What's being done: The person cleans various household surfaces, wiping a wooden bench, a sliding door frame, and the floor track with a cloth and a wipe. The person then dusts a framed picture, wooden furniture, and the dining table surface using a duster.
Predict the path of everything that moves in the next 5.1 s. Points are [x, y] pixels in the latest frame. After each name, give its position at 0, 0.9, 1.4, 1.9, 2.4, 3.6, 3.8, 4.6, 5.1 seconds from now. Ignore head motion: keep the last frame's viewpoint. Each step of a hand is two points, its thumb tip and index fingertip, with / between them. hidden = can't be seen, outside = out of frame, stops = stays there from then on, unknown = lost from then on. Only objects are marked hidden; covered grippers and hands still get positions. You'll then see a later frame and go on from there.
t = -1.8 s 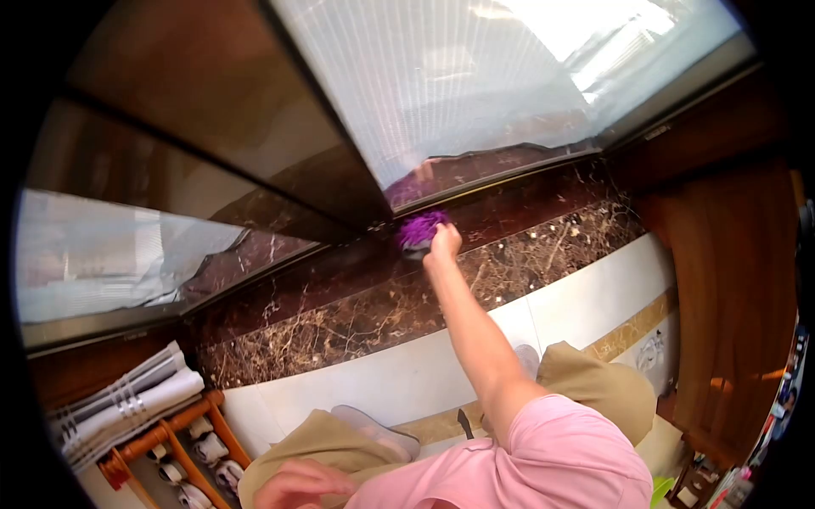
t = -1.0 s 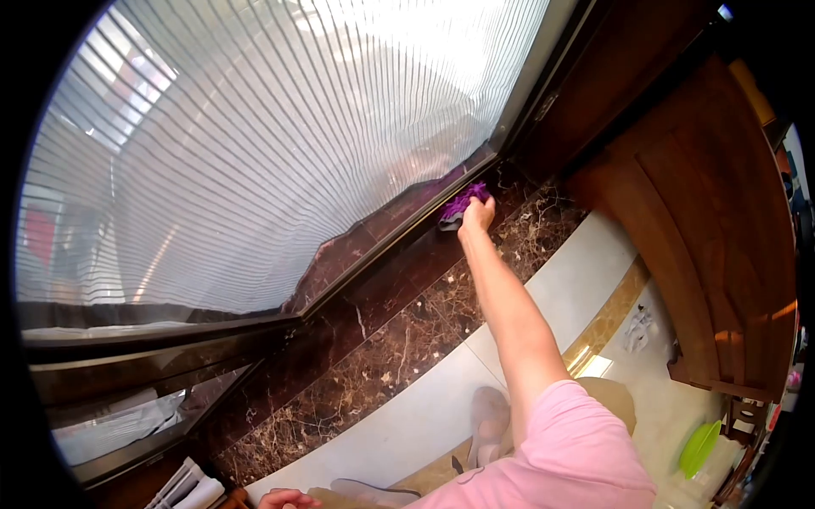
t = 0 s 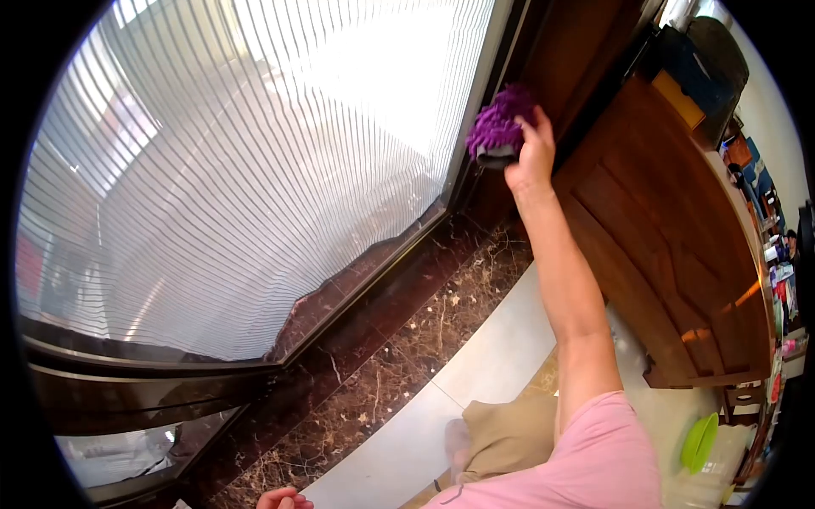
purple chenille duster mitt: [502, 127] [382, 115] outside hidden hidden hidden hidden hidden hidden
left hand: [286, 499]/[289, 489] outside/[326, 508] outside unknown
right hand: [520, 117]/[530, 103] [389, 79]/[422, 73] unknown

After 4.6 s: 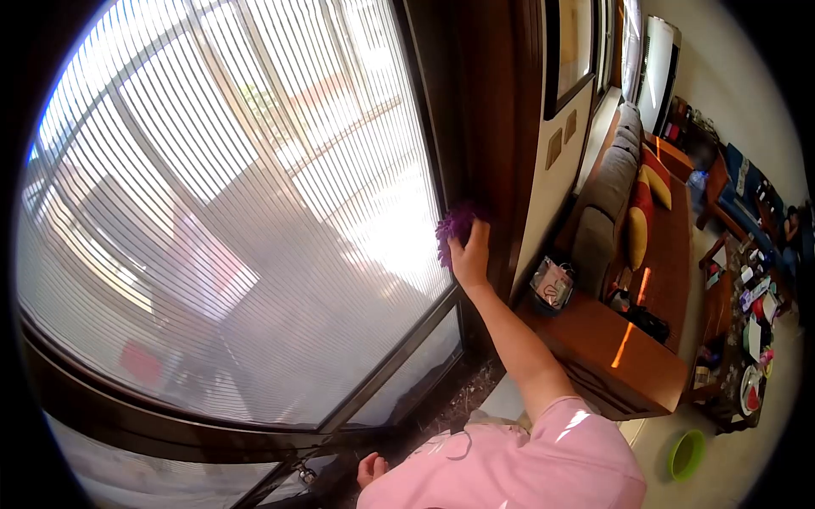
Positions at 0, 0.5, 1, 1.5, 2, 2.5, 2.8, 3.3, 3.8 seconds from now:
purple chenille duster mitt: [458, 232] [533, 138] [526, 230] [532, 115] [525, 198] [434, 95] [456, 210] [264, 232] [287, 245]
left hand: [379, 458]/[376, 455] [382, 449]/[378, 446] [385, 444]/[382, 440] [386, 448]/[383, 444] [388, 441]/[384, 437] [383, 442]/[378, 438] [380, 437]/[375, 433] [360, 319]/[361, 307] [346, 285]/[308, 259]
right hand: [454, 234]/[470, 214] [511, 146]/[543, 131] [510, 234]/[530, 215] [501, 126]/[541, 101] [512, 203]/[529, 177] [417, 114]/[439, 81] [445, 212]/[459, 188] [280, 254]/[252, 241] [314, 272]/[304, 199]

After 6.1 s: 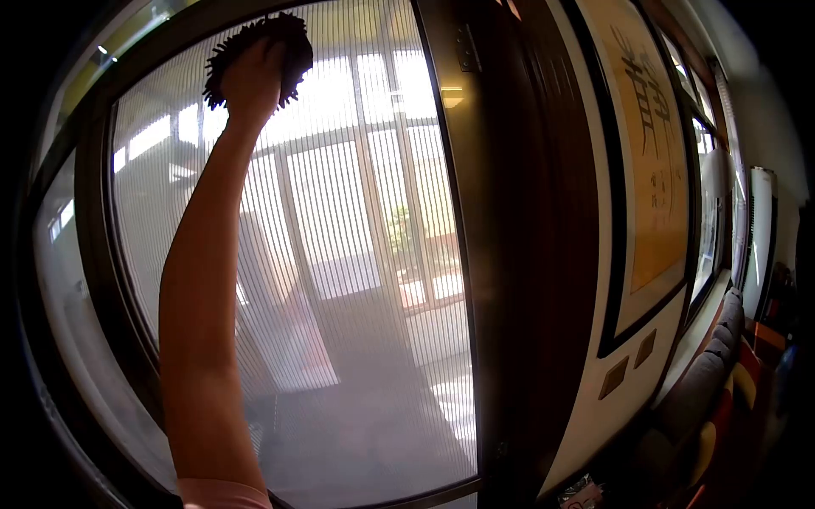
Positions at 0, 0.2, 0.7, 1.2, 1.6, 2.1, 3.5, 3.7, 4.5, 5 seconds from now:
purple chenille duster mitt: hidden hidden hidden [544, 97] [540, 412] [557, 271] [631, 241] [631, 303] [645, 250] [642, 277]

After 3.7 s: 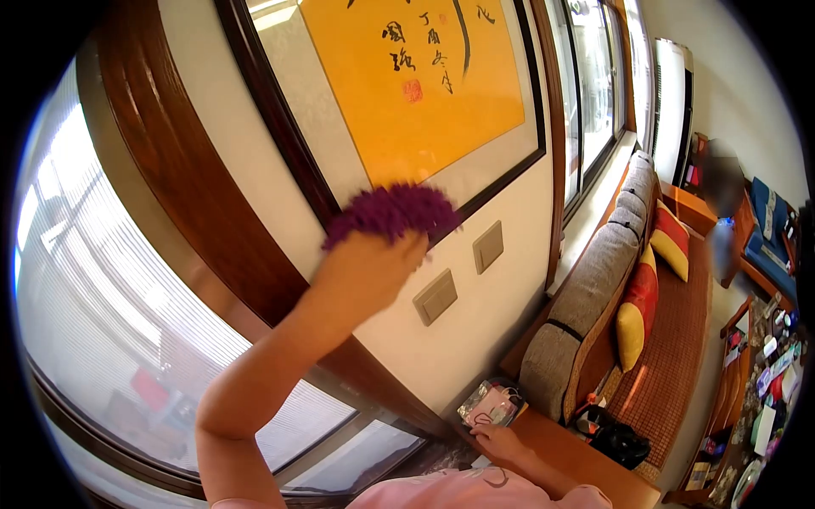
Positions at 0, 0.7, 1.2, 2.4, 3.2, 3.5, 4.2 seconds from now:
purple chenille duster mitt: [392, 221] [380, 144] [391, 184] [461, 49] [456, 6] [366, 36] [492, 24]
left hand: [392, 258]/[408, 234] [312, 200]/[319, 146] unknown
right hand: [477, 435]/[473, 431] [362, 176]/[375, 136] [377, 216]/[383, 187] [445, 66]/[456, 42] [433, 15]/outside [349, 65]/[350, 38] [475, 25]/[483, 14]

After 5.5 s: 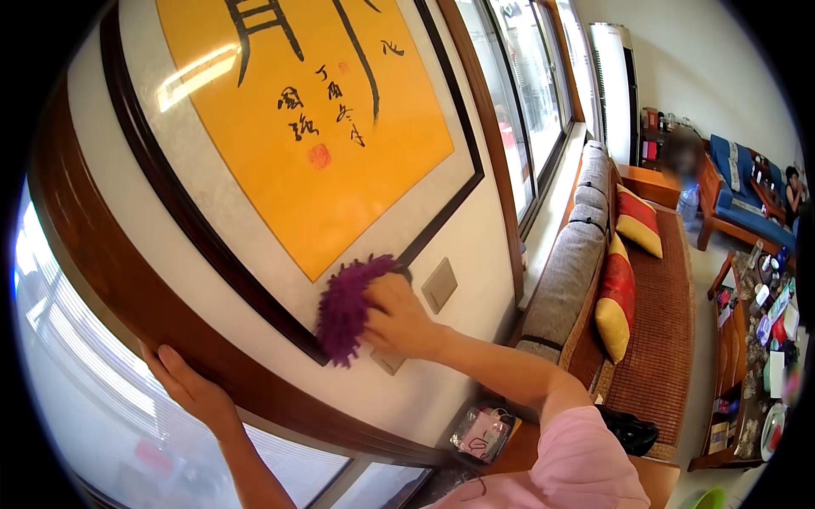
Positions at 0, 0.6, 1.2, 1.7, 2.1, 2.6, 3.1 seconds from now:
purple chenille duster mitt: [359, 305] [466, 182] [420, 229] [332, 317] [315, 434] [332, 436] [403, 456]
right hand: [360, 334]/[355, 318] [457, 196]/[463, 181] [420, 235]/[423, 214] [335, 324]/[323, 303] [309, 445]/[305, 436] [326, 450]/[330, 440] [396, 462]/[404, 447]

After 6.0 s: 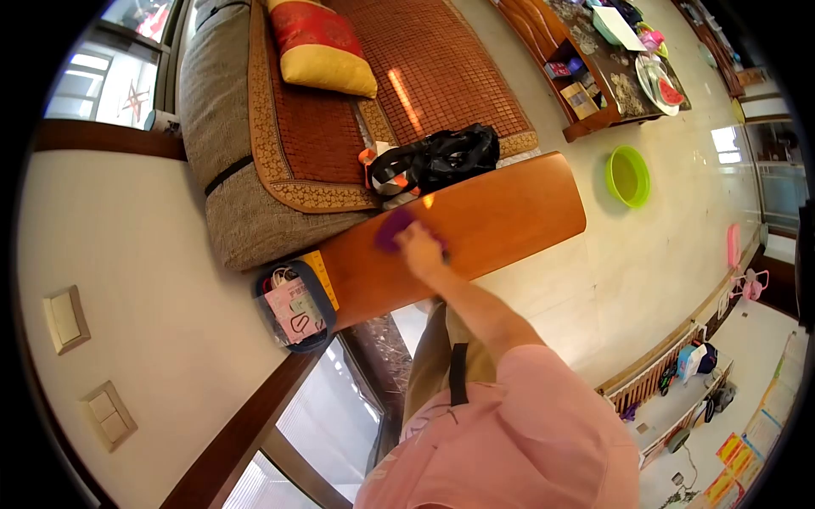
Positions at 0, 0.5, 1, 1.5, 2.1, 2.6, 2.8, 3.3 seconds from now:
purple chenille duster mitt: hidden [552, 214] [497, 238] [542, 167] [574, 177] [573, 214] [553, 163] [559, 219]

